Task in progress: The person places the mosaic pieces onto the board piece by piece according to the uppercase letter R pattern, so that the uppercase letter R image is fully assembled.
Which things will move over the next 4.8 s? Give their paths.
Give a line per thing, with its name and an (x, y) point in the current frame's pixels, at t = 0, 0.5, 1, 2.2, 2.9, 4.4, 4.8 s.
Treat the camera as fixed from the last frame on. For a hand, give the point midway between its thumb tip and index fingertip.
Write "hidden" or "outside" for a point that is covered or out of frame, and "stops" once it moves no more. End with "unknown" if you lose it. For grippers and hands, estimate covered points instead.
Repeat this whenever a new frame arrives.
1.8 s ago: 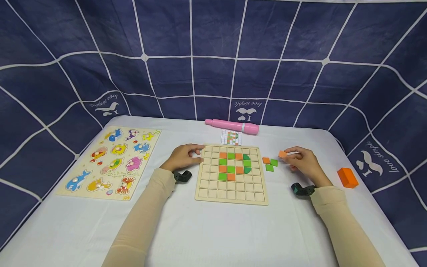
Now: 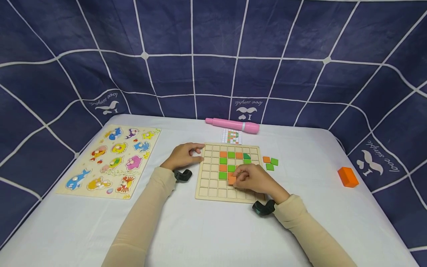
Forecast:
orange square tile: (232, 180) (224, 183) stops
right hand: (232, 184) (224, 187) (223, 188) (272, 165) (278, 165) (274, 170) (274, 169)

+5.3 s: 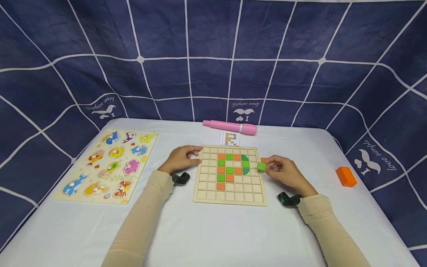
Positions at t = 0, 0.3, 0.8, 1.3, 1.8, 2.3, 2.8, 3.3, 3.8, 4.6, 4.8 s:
green square tile: (262, 166) (254, 169) (239, 178) (227, 188) (222, 195) stops
right hand: (265, 170) (257, 172) (243, 182) (230, 192) (224, 200) (222, 200) (222, 200) (224, 197) (247, 174) (269, 163) (269, 163)

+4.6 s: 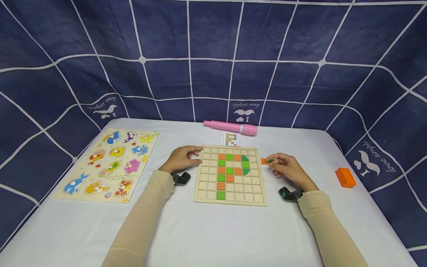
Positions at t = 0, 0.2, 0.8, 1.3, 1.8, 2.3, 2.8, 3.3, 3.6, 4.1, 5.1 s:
orange square tile: (264, 161) (264, 161) (264, 161) (264, 161) (265, 161) (266, 165) (263, 176) (257, 186) (254, 192) (251, 196) (249, 197)
right hand: (269, 164) (269, 164) (267, 162) (266, 163) (267, 163) (267, 168) (266, 179) (260, 190) (256, 197) (253, 201) (251, 199)

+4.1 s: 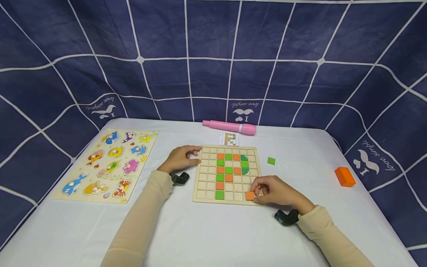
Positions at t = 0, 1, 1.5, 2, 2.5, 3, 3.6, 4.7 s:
right hand: (252, 201) (250, 199) (259, 181) (271, 162) (276, 158) (276, 159) (275, 163) (270, 161)

